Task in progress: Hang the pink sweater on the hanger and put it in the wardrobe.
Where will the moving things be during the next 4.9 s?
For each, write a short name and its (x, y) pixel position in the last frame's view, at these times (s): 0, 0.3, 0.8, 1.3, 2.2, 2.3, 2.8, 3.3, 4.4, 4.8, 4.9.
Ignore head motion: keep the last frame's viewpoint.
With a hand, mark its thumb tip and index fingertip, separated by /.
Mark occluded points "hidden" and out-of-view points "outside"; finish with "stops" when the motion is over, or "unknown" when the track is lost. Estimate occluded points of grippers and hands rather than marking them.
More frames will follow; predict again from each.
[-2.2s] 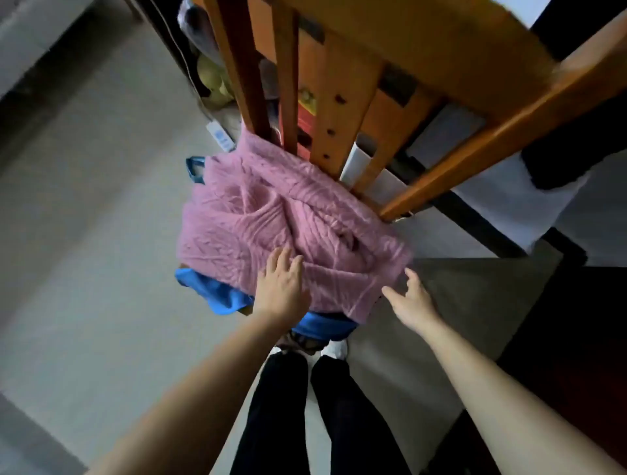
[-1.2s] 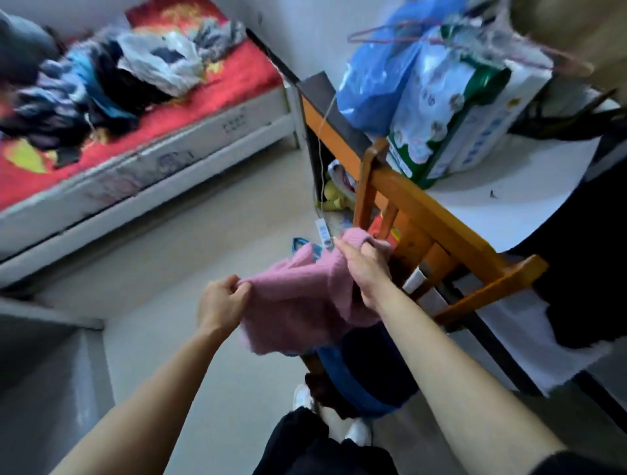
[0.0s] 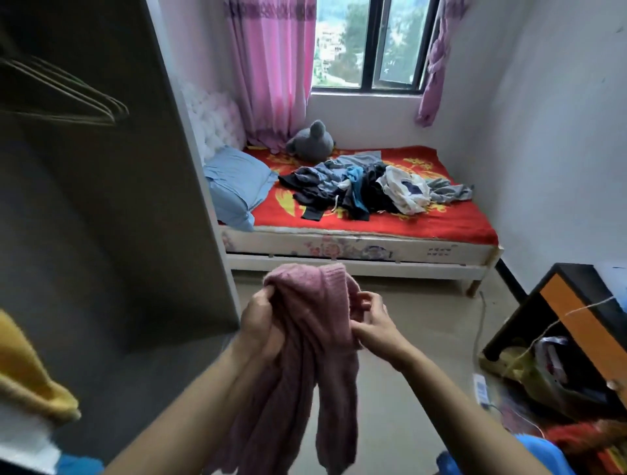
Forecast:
pink knit sweater: (299, 353) (235, 296) (238, 247) (188, 242) (17, 279) (15, 274) (42, 275) (69, 270) (114, 249) (113, 220) (106, 215)
blue wire hanger: hidden outside outside outside outside outside outside (39, 151) (140, 211) (124, 197) (123, 187)
left hand: (278, 285)/(302, 278) (186, 250)/(221, 242) (212, 230)/(204, 247) (104, 221)/(116, 222) outside outside outside outside (56, 207)/(41, 202) (74, 180)/(79, 182) (51, 172)/(56, 175)
right hand: (338, 322)/(353, 299) (287, 261)/(281, 263) (196, 183)/(189, 180) (153, 170)/(163, 173) outside outside outside (33, 146)/(43, 150) (95, 190)/(96, 193) (80, 174)/(84, 180) (85, 160)/(85, 165)

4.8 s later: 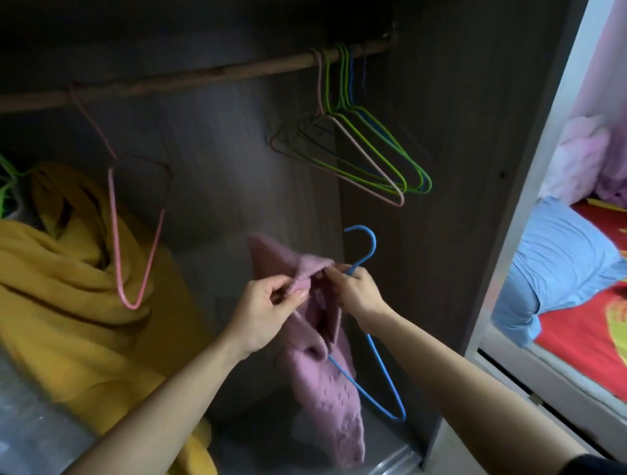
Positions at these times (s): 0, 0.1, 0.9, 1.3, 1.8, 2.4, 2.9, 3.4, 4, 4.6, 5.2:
pink knit sweater: (318, 362) (319, 344) (316, 362) (327, 368) (327, 358) (304, 342) (304, 353) (329, 335) (333, 361) (361, 364) (363, 343)
blue wire hanger: (353, 328) (359, 316) (390, 285) (382, 269) (365, 280) (343, 235) (328, 244) (293, 222) (354, 263) (358, 230) (351, 221)
left hand: (306, 292)/(310, 295) (288, 276)/(294, 276) (306, 242)/(306, 244) (307, 232)/(305, 241) (318, 222)/(305, 252) (269, 182)/(271, 215) (257, 201)/(256, 227) (232, 216)/(230, 233) (302, 222)/(286, 249) (274, 245)/(259, 285) (323, 238)/(327, 221)
right hand: (327, 269)/(323, 283) (339, 255)/(333, 267) (385, 226)/(385, 264) (375, 207)/(380, 245) (377, 242)/(367, 252) (362, 328)/(365, 283) (359, 355)/(361, 346) (426, 290)/(442, 246) (377, 291)/(407, 290) (386, 237)/(387, 249) (374, 225)/(371, 236)

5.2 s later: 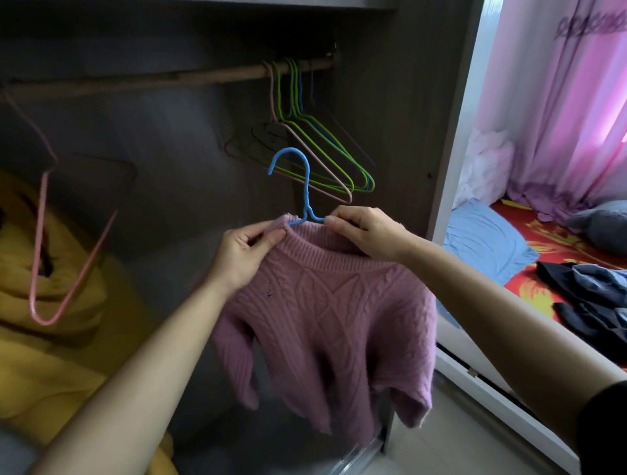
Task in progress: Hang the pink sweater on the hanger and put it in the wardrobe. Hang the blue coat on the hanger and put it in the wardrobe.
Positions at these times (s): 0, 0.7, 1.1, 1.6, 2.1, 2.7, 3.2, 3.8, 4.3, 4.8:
pink knit sweater: (323, 318) (283, 323) (274, 297) (258, 240) (272, 223) (238, 265) (217, 291) (282, 306) hidden hidden
blue wire hanger: (308, 214) (262, 204) (242, 153) (212, 86) (243, 110) (225, 106) (221, 135) hidden hidden hidden
left hand: (283, 233)/(285, 218) (233, 240)/(233, 231) (219, 187)/(218, 187) (164, 130)/(144, 90) (169, 116)/(158, 74) (132, 108)/(132, 90) (87, 199)/(88, 192) (420, 320)/(422, 303) unknown
right hand: (327, 219)/(326, 229) (284, 207)/(292, 220) (265, 155)/(277, 170) (236, 92)/(248, 95) (256, 126)/(265, 137) (232, 154)/(239, 131) (216, 216)/(221, 197) (533, 420)/(556, 393) unknown

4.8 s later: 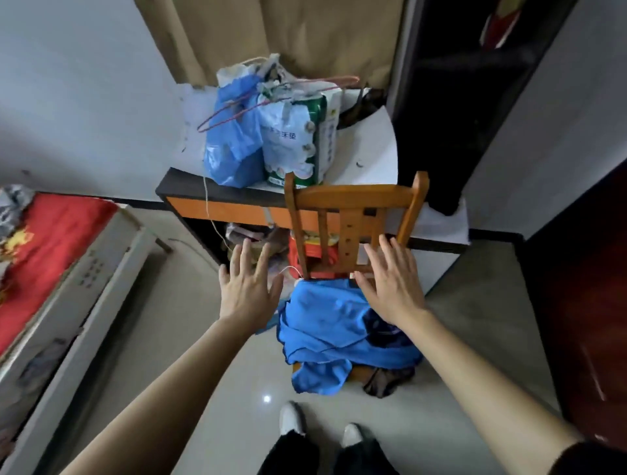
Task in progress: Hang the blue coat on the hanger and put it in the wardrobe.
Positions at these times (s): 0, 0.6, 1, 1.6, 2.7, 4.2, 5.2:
blue coat with striped navy sleeves: (338, 333) (338, 333) (346, 330) (348, 327) (330, 329) (295, 278) outside
left hand: (280, 272)/(264, 243) (331, 313)/(329, 291) (333, 350)/(335, 332) (321, 327)/(322, 332) (333, 322)/(330, 323) (194, 270)/(197, 265) outside
right hand: (358, 271)/(370, 245) (395, 344)/(408, 330) (377, 360)/(393, 370) (413, 323)/(408, 322) (353, 315)/(357, 325) (281, 207)/(276, 187) unknown

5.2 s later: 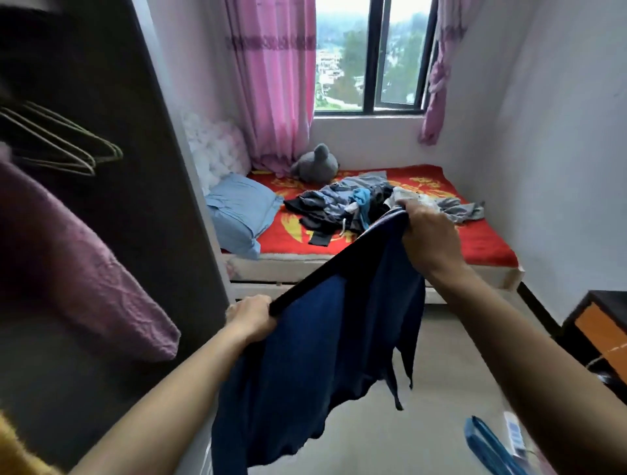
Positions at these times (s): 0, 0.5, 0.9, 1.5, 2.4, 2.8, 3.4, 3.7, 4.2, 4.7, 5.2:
blue coat with striped navy sleeves: (318, 348) (244, 319) (230, 311) (138, 326) outside (61, 359) (96, 331) (103, 326) (113, 332) (68, 382) (83, 363)
pink wire hanger: hidden outside outside outside outside (8, 262) (167, 259) (135, 292) (131, 299) (146, 318) (140, 267)
left hand: (272, 317)/(269, 314) (157, 323)/(152, 333) (118, 287)/(125, 270) outside outside outside outside (1, 264)/outside (5, 285)/outside (25, 292)/(20, 262) (18, 267)/(31, 270)
right hand: (419, 220)/(402, 197) (295, 199)/(275, 183) (224, 205)/(238, 220) (123, 241)/(137, 245) outside (11, 198)/outside (146, 230)/(148, 249) (107, 266)/(124, 278) (93, 247)/(95, 270) (86, 271)/(94, 299) (108, 229)/(129, 218)

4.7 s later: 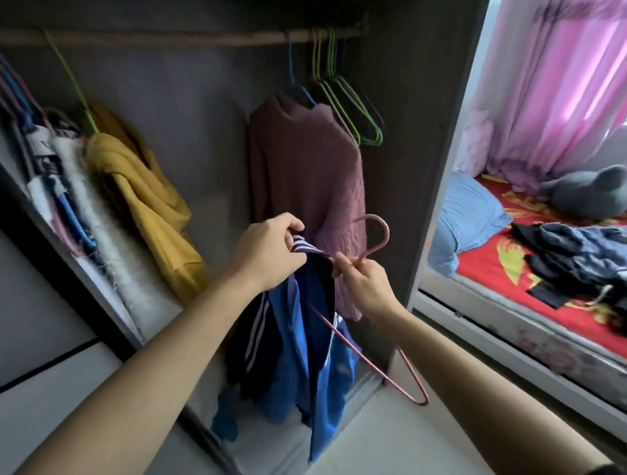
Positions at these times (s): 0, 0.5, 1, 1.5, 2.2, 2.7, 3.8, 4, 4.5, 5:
blue coat with striped navy sleeves: (294, 348) (308, 338) (327, 329) (342, 325) (319, 329) (343, 334) (358, 326) (365, 320) (371, 320) (365, 283)
pink wire hanger: (358, 313) (383, 264) (426, 234) (370, 220) (416, 229) (340, 233) (358, 262) (358, 257) (380, 207) (367, 154)
left hand: (298, 253)/(304, 226) (302, 231)/(307, 235) (338, 195)/(326, 213) (315, 204)/(280, 230) (330, 207)/(318, 207) (260, 227)/(255, 230) (291, 246)/(283, 253) (298, 253)/(289, 261) (341, 218)/(307, 236) (317, 150)/(299, 186)
right hand: (338, 252)/(335, 281) (377, 225)/(395, 218) (356, 344)/(362, 328) (400, 308)/(405, 323) (353, 317)/(360, 290) (403, 273)/(401, 282) (446, 210)/(440, 210) (432, 186)/(424, 184) (378, 260)/(376, 268) (409, 179)/(415, 144)

